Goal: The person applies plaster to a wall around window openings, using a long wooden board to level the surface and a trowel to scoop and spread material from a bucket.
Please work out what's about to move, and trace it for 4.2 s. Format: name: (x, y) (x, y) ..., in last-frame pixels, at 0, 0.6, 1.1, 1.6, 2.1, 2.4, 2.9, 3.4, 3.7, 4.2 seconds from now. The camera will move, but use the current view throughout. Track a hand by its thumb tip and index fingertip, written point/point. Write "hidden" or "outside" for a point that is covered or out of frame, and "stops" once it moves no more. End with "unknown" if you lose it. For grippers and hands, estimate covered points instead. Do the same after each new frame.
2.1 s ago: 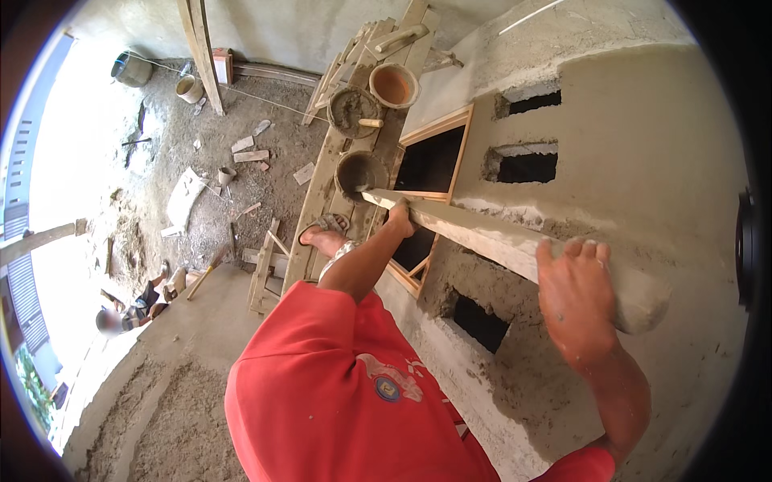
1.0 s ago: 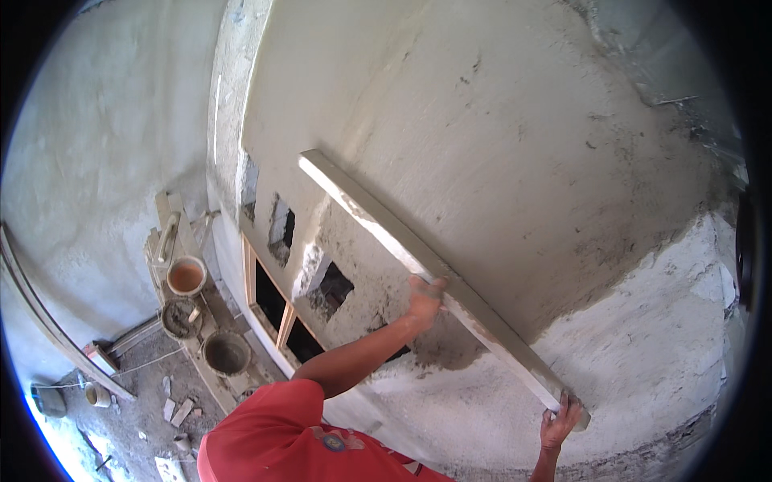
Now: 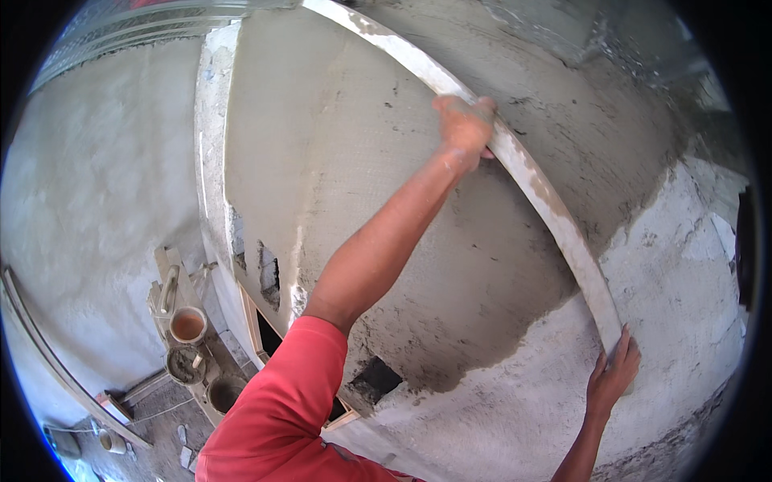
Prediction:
long wooden screed board: (501, 139) (573, 132) (645, 152) (614, 148) (489, 245) (438, 307) (418, 313) (528, 185) (493, 214) (415, 337)
left hand: (490, 103)/(458, 107) (566, 98)/(539, 111) (621, 114)/(601, 125) (594, 123)/(576, 137) (483, 225)/(489, 231) (436, 291)/(441, 292) (417, 306)/(417, 299) (516, 148)/(485, 148) (470, 194)/(443, 194) (407, 324)/(401, 322)
right hand: (608, 356)/(630, 326) (679, 343)/(694, 317) unknown

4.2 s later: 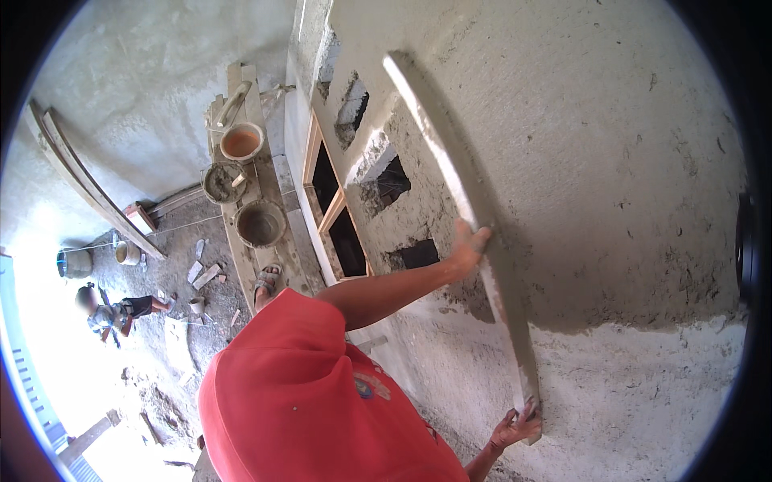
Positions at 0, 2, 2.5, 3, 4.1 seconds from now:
long wooden screed board: (485, 247) hidden (738, 290) (721, 307) (326, 195)

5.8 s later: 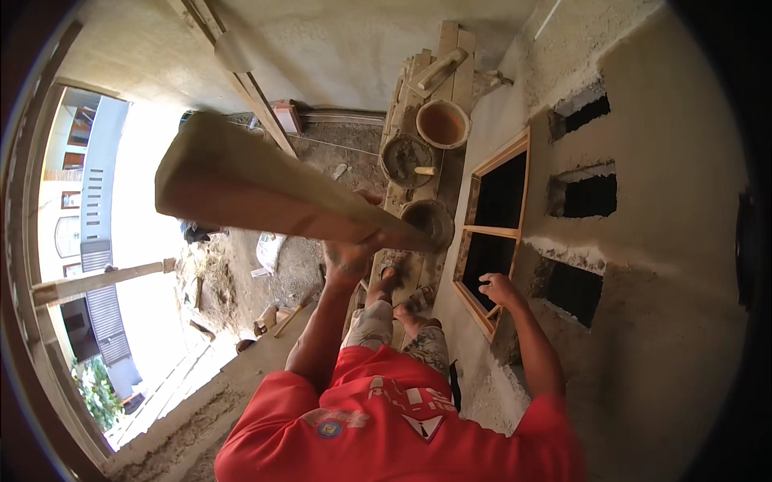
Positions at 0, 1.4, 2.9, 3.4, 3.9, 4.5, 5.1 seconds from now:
long wooden screed board: (314, 205) (329, 204) (357, 150) (512, 144) (525, 244) (375, 125) (242, 183)
trowel with wooden handle: (417, 170) (464, 203) (466, 264) (499, 309) (451, 257) (446, 254) (418, 244)
left hand: (382, 243)/(366, 202) (348, 221)/(333, 185) (347, 117)/(320, 80) (556, 143)/(509, 99) (672, 95)/outside (448, 83)/(329, 51) (104, 143)/(103, 116)
right hand: (482, 289)/(483, 278) (467, 237)/(465, 229) (459, 289)/(466, 278) (499, 342)/(507, 320) (467, 280)/(470, 259) (427, 309)/(444, 280) (404, 258)/(417, 249)

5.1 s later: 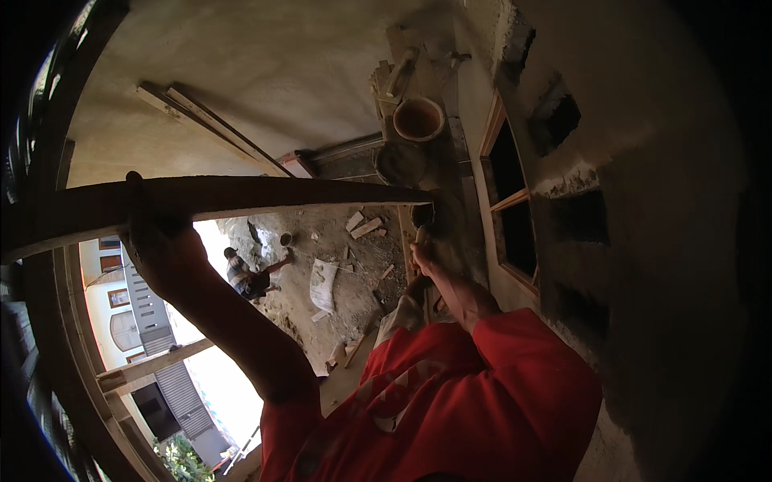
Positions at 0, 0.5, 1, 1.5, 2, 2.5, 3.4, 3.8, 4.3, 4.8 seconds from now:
long wooden screed board: (217, 199) (212, 207) (201, 268) (216, 261) (267, 176) (627, 264) outside outside outside outside
trowel with wooden handle: (422, 231) (422, 224) (422, 193) (460, 185) (507, 303) (487, 394) (370, 407) (345, 394) (361, 415) (374, 427)
left hand: (147, 193)/(142, 184) (161, 198)/(144, 184) (75, 317)/(78, 255) (88, 319)/(90, 245) (281, 380)/(257, 110) (591, 400)/(648, 335) outside outside/(515, 480) (516, 475)/(531, 463) (518, 468)/(539, 453)
right hand: (411, 247)/(423, 237) (434, 245)/(434, 224) (434, 227)/(438, 215) (449, 221)/(458, 215) (505, 315)/(511, 316) (466, 390)/(460, 393) (365, 394)/(359, 390) (342, 380)/(337, 374) (355, 402)/(347, 398) (374, 427)/(364, 425)

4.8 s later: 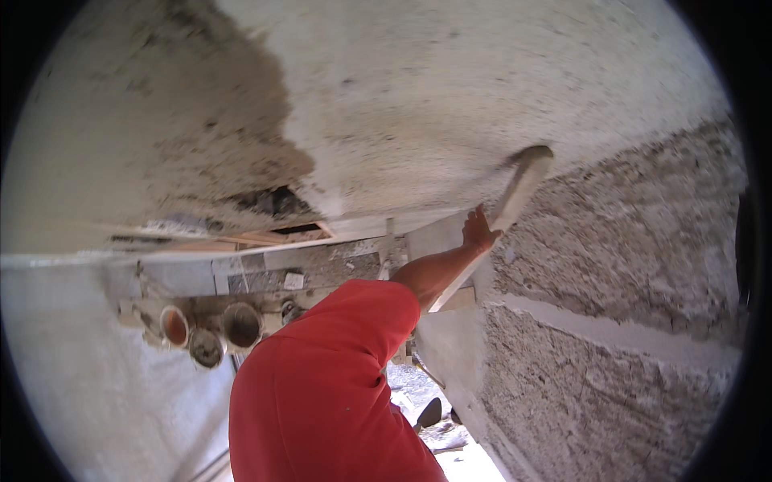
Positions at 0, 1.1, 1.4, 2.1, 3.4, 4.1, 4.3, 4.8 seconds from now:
long wooden screed board: (497, 227) (360, 321) (360, 321) hidden hidden hidden hidden hidden
trowel with wooden handle: (428, 416) (399, 267) (383, 265) (351, 245) (296, 258) (226, 285) (198, 316) (192, 336)
left hand: (498, 232)/(478, 204) (274, 381)/(275, 384) (273, 393)/(277, 396) (324, 407)/(327, 410) (223, 351)/(224, 355) (257, 347)/(262, 354) stops
right hand: (426, 416)/(424, 425) (394, 303)/(404, 303) (381, 295)/(389, 295) (348, 264)/(355, 260) (297, 271)/(302, 265) (236, 293)/(227, 289) (207, 315)/(200, 317) (197, 336)/(196, 334)

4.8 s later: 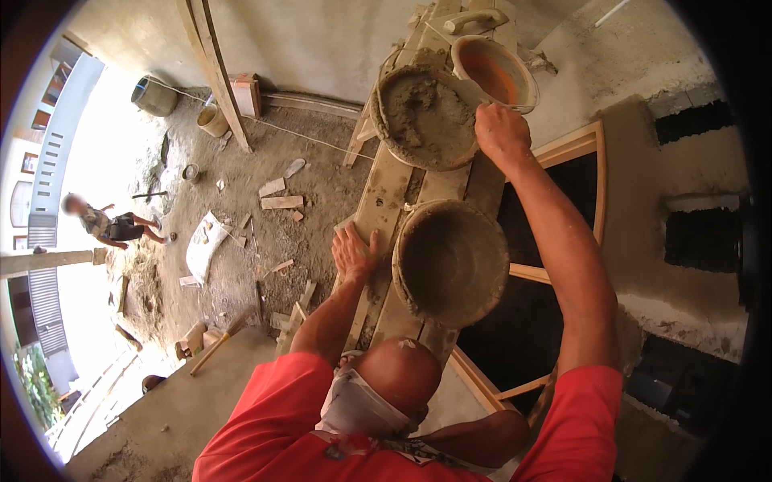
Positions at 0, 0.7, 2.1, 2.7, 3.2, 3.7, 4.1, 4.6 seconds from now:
trowel with wooden handle: (473, 99) (459, 119) (507, 256) (467, 282) (475, 274) (481, 289) stops
orange bucket: (493, 74) (493, 74) (493, 74) (493, 74) (493, 74) (497, 74) (508, 93) (565, 186)
right hand: (486, 122)/(489, 122) (458, 137)/(462, 136) (534, 292)/(526, 266) (500, 310)/(490, 292) (492, 284)/(486, 265) (504, 95)/(503, 108) (517, 118)/(513, 122) (585, 241)/(585, 230)

